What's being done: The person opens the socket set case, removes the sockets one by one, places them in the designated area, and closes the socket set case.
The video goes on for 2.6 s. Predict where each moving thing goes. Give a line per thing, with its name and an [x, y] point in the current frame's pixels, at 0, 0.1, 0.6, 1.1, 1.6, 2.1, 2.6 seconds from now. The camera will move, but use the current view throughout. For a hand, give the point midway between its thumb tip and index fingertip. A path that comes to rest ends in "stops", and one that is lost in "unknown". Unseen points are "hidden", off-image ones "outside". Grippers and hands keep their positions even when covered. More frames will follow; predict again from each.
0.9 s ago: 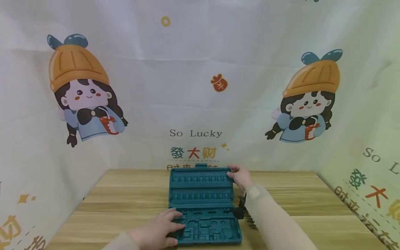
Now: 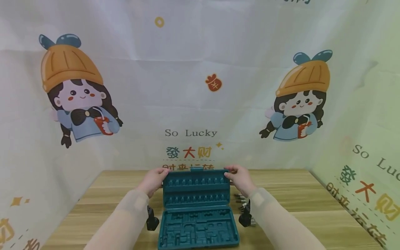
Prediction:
teal plastic socket set case: [198, 210] [198, 210] [199, 218] [198, 224] stops
left hand: [168, 167] [168, 167] [167, 188] [178, 228] [193, 229] [194, 224] [194, 225]
right hand: [218, 167] [218, 168] [221, 188] [214, 226] [199, 231] [199, 225] [199, 225]

